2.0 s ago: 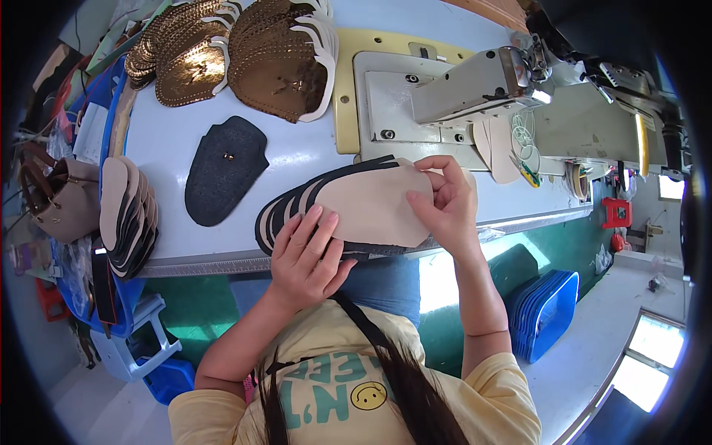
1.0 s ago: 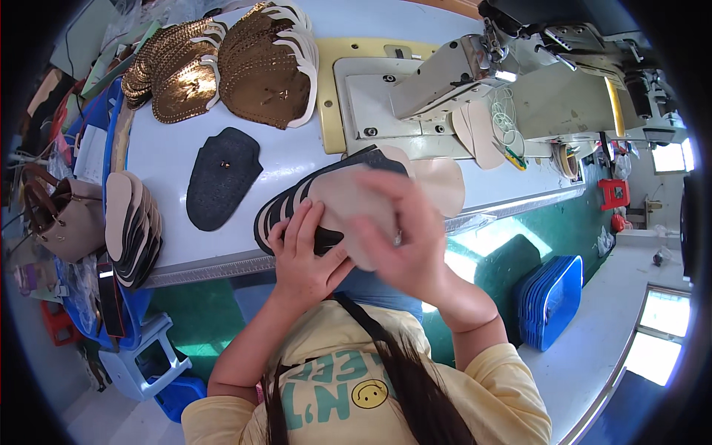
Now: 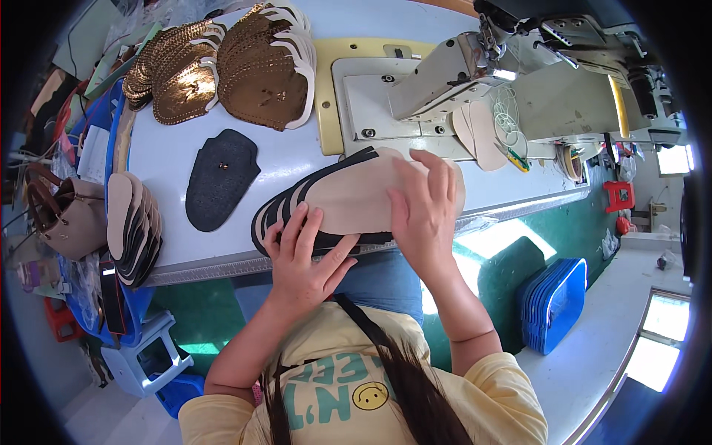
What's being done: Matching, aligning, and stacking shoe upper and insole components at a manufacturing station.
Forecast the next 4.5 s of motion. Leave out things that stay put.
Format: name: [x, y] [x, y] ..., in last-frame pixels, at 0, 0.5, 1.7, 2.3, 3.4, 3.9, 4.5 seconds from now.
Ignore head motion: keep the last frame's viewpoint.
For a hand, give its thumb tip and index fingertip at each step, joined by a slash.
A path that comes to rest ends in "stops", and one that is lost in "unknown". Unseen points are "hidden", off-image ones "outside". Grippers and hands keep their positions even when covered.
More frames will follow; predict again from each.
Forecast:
left hand: [345, 260]/[351, 238] [345, 255]/[351, 234] [336, 254]/[335, 226] [334, 248]/[323, 221] [398, 257]/[384, 177] [360, 261]/[345, 171] [244, 197]/[211, 165]
right hand: [401, 190]/[398, 163] [364, 239]/[362, 220] [363, 208]/[362, 200] [362, 209]/[365, 202] [367, 249]/[359, 208] [368, 249]/[389, 169] [441, 178]/[447, 159]

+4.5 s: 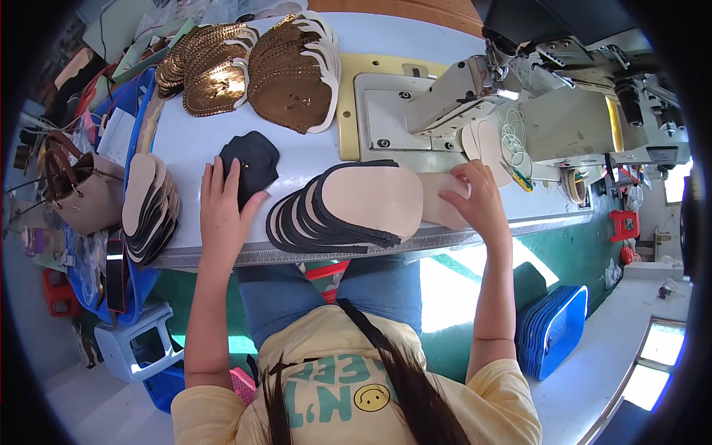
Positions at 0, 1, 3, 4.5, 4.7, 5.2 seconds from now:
beige lining piece: [445, 200] [443, 200] [386, 204] [378, 194] stops
black shoe upper piece: [245, 172] [246, 170] [340, 213] hidden hidden hidden
left hand: [261, 194]/[233, 160] [249, 201]/[232, 172] [354, 254]/[355, 231] [340, 246]/[343, 211] [285, 222]/[275, 185] [240, 215]/[253, 181]
right hand: [447, 192]/[454, 174] [445, 186]/[460, 180] [415, 187]/[412, 176] [380, 232]/[393, 166] [443, 196]/[451, 175] [454, 183]/[462, 178]

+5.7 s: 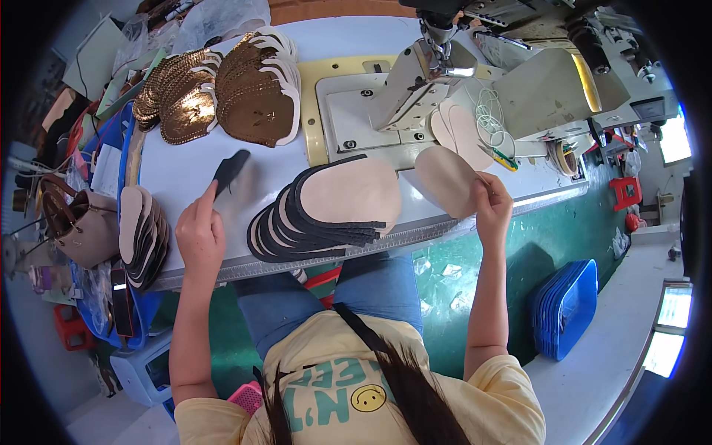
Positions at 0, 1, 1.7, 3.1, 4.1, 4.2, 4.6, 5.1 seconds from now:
stack of black-backed gold shoe uppers with beige linings: [323, 212] [323, 212] [323, 212] [326, 217] [292, 195] [292, 194] [304, 190] [310, 198]
beige lining piece: [448, 181] [362, 194] hidden [348, 196] hidden hidden hidden hidden
black shoe upper piece: [229, 174] [320, 208] [320, 210] hidden hidden hidden hidden hidden
left hand: [210, 215]/[215, 184] [336, 251]/[333, 229] [336, 253]/[336, 231] [322, 263]/[317, 227] [271, 218]/[266, 174] [276, 217]/[265, 168] [295, 213]/[262, 163] [291, 224]/[255, 192]
right hand: [475, 183]/[472, 177] [396, 167]/[391, 163] unknown

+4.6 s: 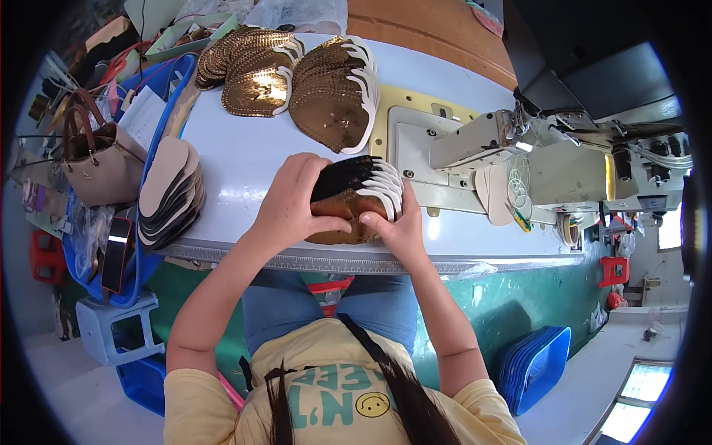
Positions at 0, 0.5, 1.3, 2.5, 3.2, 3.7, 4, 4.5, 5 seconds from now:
stack of black-backed gold shoe uppers with beige linings: [353, 200] [355, 209] [341, 203] [348, 200] [346, 199] [345, 186] [343, 188] stops
smaller stack of beige-lined gold shoe uppers: [171, 192] [171, 192] [171, 192] [176, 180] [176, 176] [176, 169] [156, 162] [185, 157] [180, 158]
left hand: [343, 219]/[330, 163] [336, 228]/[314, 189] [195, 241]/[155, 189] [175, 220]/[166, 171] [174, 234]/[203, 201] [178, 204]/[182, 164] [147, 164]/[138, 137] [164, 152]/[161, 140] [266, 217]/[225, 160]
right hand: [355, 215]/[379, 173] [353, 241]/[376, 200] [356, 237]/[373, 202] [359, 227]/[375, 188] [362, 213]/[372, 179] [363, 192]/[367, 176] [361, 194]/[366, 177] [361, 194]/[366, 178] [358, 204]/[367, 177]

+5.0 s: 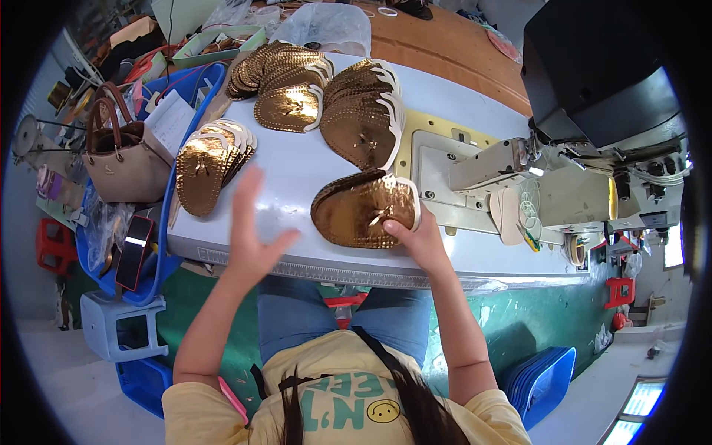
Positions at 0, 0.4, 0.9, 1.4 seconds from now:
stack of black-backed gold shoe uppers with beige linings: [365, 209] [368, 220] [341, 209] [336, 207]
fanned stack of gold shoe uppers: [362, 115] [362, 115] [356, 108] [362, 82]
left hand: [296, 228]/[261, 170] [356, 247]/[352, 179] [334, 230]/[312, 202] [327, 228]/[310, 196]
right hand: [382, 221]/[390, 196] [373, 247]/[389, 206] [357, 165]/[374, 122] [350, 125]/[359, 82]

